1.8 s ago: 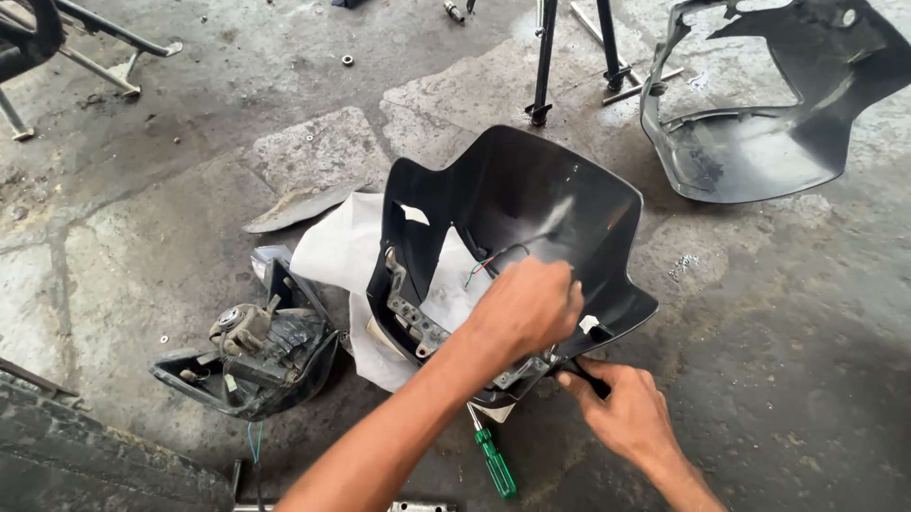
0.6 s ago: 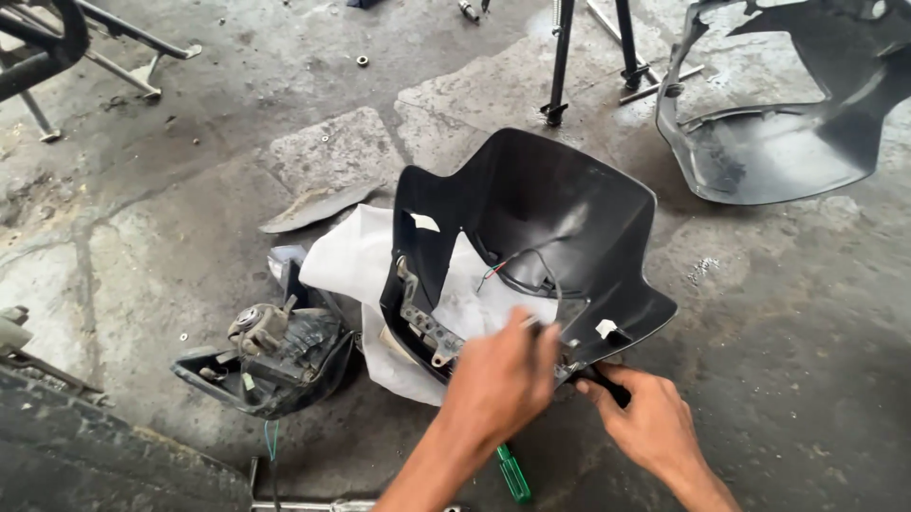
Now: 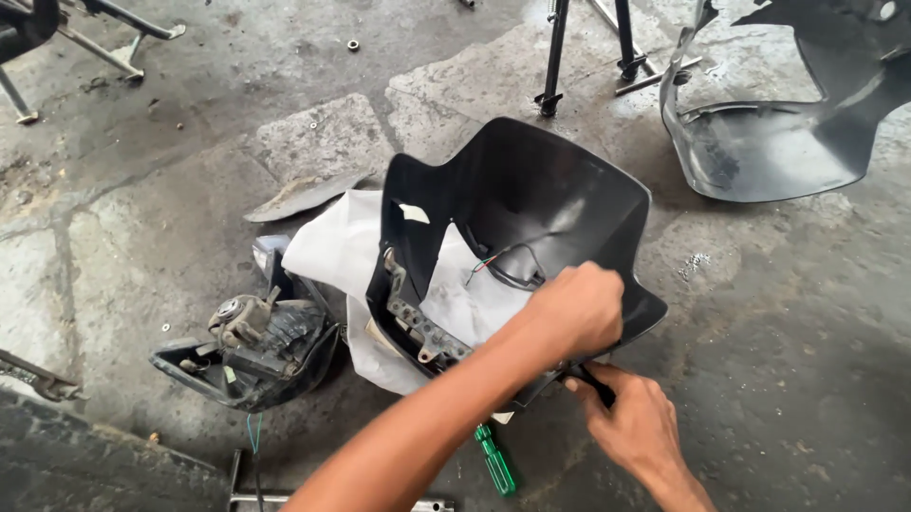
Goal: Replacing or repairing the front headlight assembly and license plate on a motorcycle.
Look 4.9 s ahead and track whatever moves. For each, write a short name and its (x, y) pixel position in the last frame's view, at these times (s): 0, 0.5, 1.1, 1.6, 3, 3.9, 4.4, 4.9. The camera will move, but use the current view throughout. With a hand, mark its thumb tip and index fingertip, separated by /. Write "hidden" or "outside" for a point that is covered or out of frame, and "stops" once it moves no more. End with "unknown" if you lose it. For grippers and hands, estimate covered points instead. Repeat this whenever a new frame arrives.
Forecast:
silver spanner: (531, 352) (509, 390) (511, 335) hidden hidden (519, 394) (528, 354) (563, 355)
left hand: (603, 315)/(593, 312) (500, 411)/(500, 395) (520, 338)/(504, 344) (607, 309)/(598, 307) (608, 294)/(595, 298) (507, 417)/(509, 392) (543, 357)/(524, 355) (607, 307)/(589, 307)
right hand: (572, 381)/(581, 373) (561, 382)/(583, 368) (550, 388)/(567, 369) (563, 381)/(579, 371) (564, 381)/(578, 374) (559, 392)/(571, 372) stops

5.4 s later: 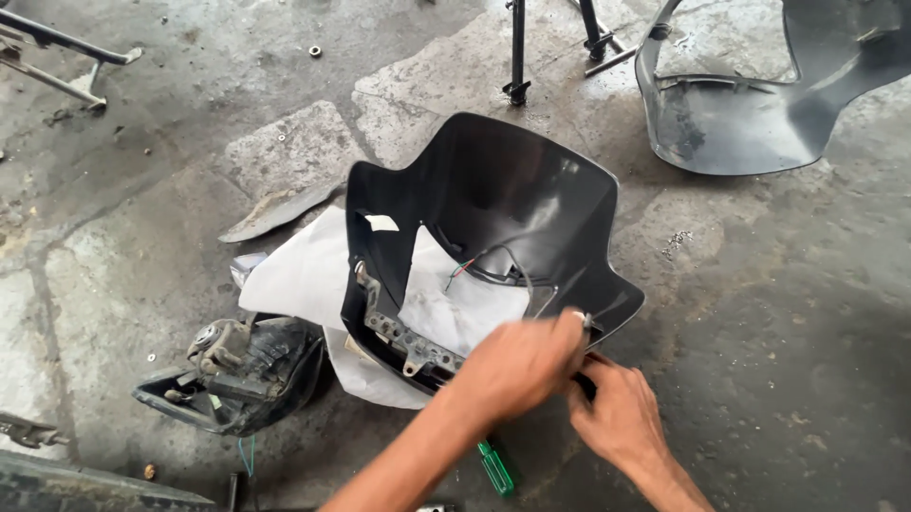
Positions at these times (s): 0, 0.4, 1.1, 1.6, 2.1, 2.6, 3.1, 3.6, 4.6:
silver spanner: (585, 324) (520, 401) (546, 364) (565, 338) (510, 403) (507, 331) (536, 343) (547, 349) (519, 408)
left hand: (571, 356)/(563, 332) (526, 409)/(523, 393) (606, 304)/(588, 300) (568, 358)/(551, 355) (509, 412)/(511, 398) (517, 326)/(503, 329) (563, 292)/(555, 294) (574, 299)/(568, 301) (521, 416)/(521, 400)
right hand: (569, 384)/(568, 372) (554, 378)/(565, 359) (562, 373)/(575, 371) (570, 386)/(569, 374) (543, 383)/(553, 371) (544, 385)/(554, 375) (545, 387)/(564, 385) stops

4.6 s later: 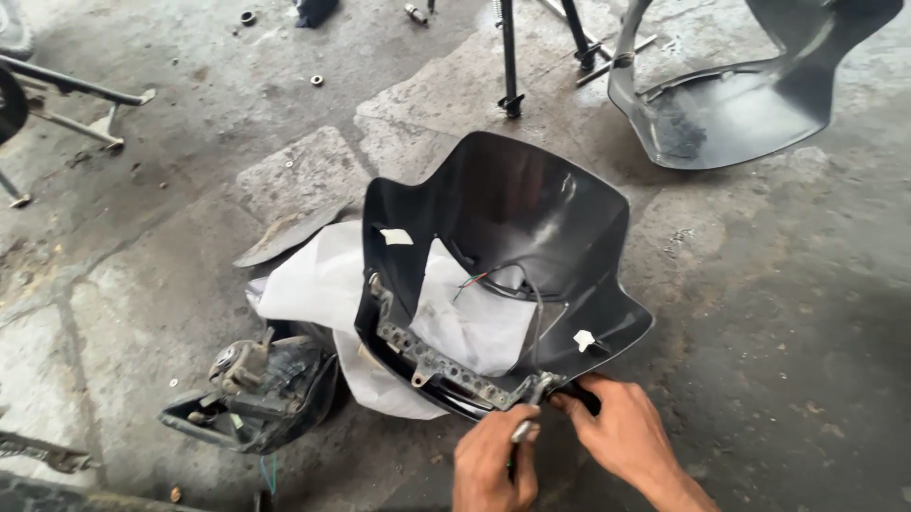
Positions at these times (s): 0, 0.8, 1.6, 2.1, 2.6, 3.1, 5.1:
black headlight cowl: (501, 274) (488, 273) (488, 270) (499, 270) (500, 274) (504, 280) (518, 305)
silver spanner: (530, 417) hidden hidden (578, 332) (560, 365) (541, 399) outside
left hand: (532, 425)/(531, 409) (585, 299)/(576, 302) (580, 317)/(569, 322) (589, 344)/(559, 345) (572, 386)/(552, 379) (553, 427)/(552, 401) outside
right hand: (561, 395)/(567, 381) (551, 403)/(567, 395) stops

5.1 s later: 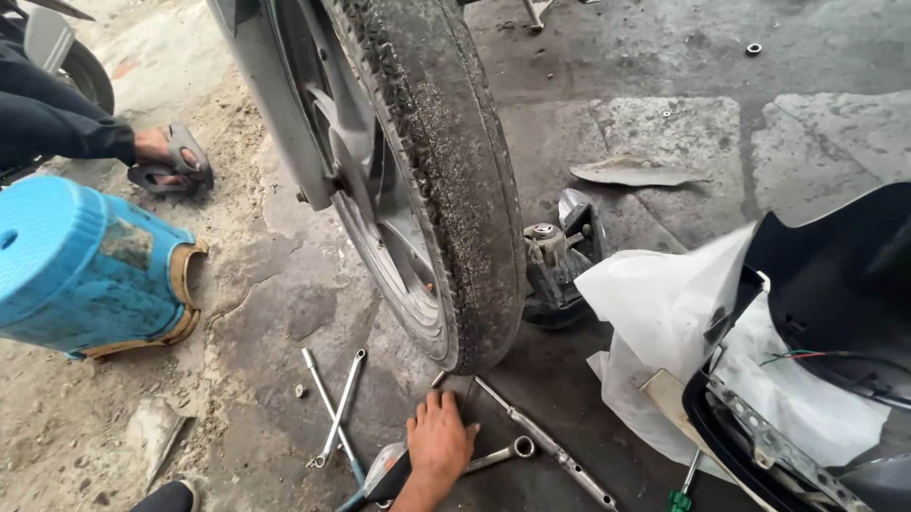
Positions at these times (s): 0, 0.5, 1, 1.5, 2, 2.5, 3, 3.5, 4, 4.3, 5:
black headlight cowl: (826, 356) (826, 356) (826, 356) (826, 356) (826, 356) (826, 356) (826, 356) (826, 356) (883, 303) (859, 291) outside
black turn signal with wire: (387, 472) (432, 463) (514, 447) (703, 410) (694, 436) (672, 387) (731, 376) (675, 289) hidden hidden hidden
left hand: (471, 422)/(444, 390) (459, 455)/(465, 437) unknown

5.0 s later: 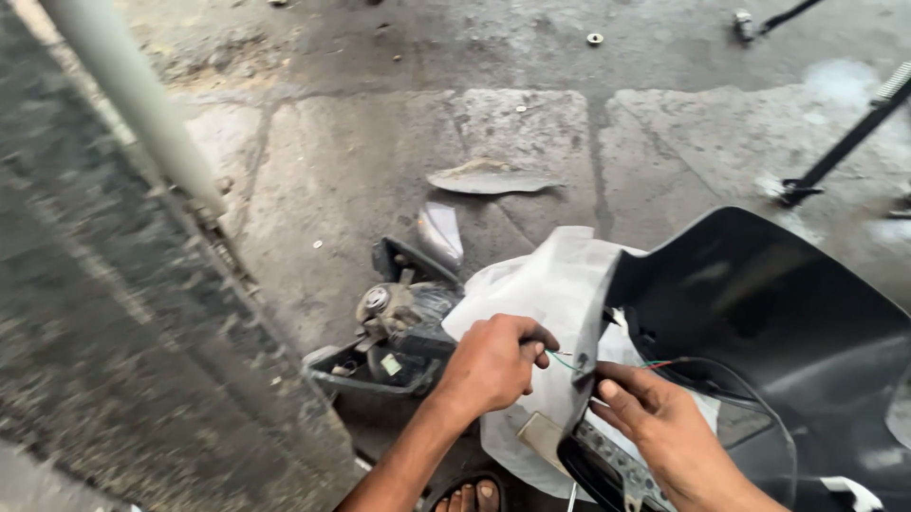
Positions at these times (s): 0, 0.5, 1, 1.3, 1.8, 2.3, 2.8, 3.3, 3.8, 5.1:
black headlight cowl: (747, 370) (781, 389) (809, 395) (808, 398) (768, 395) (768, 395) (768, 395) (731, 370) (756, 383) (789, 433)
black turn signal with wire: hidden hidden hidden hidden (452, 405) (454, 411) (532, 374) (517, 353) (528, 348) (543, 345)
left hand: (541, 351)/(552, 351) (578, 366)/(570, 366) (585, 374)/(571, 365) (586, 370)/(573, 364) (477, 444)/(420, 387) (472, 410)/(448, 372) (542, 382)/(542, 375) (536, 370)/(546, 368) (545, 366)/(551, 354) (494, 470)/(485, 446)
right hand: (605, 388)/(589, 375) (602, 396)/(593, 370) (603, 394)/(595, 378) (601, 390)/(596, 389) (619, 395)/(612, 407) (639, 414)/(639, 424) (742, 444)/(744, 440) (580, 382)/(579, 374) (586, 384)/(583, 381) (615, 394)/(607, 384)

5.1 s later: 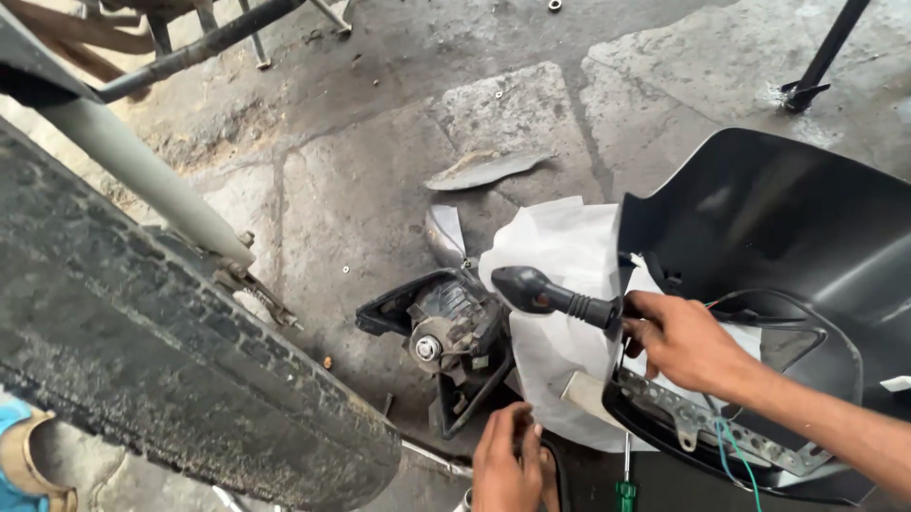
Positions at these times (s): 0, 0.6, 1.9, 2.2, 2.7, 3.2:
black headlight cowl: (769, 313) (786, 299) (865, 375) (890, 374) (886, 350) outside
black turn signal with wire: (552, 297) (590, 247) (708, 286) (735, 278) (760, 266) (697, 283)
left hand: (534, 420)/(523, 401) (635, 372)/(613, 312) (562, 353)/(564, 342) (601, 351)/(597, 342) (680, 311)/(678, 306) (610, 370)/(623, 352)
right hand: (628, 325)/(621, 319) (676, 281)/(654, 273) (788, 343)/(771, 340) (831, 352)/(809, 329) (855, 332)/(833, 321) (776, 340)/(750, 324)

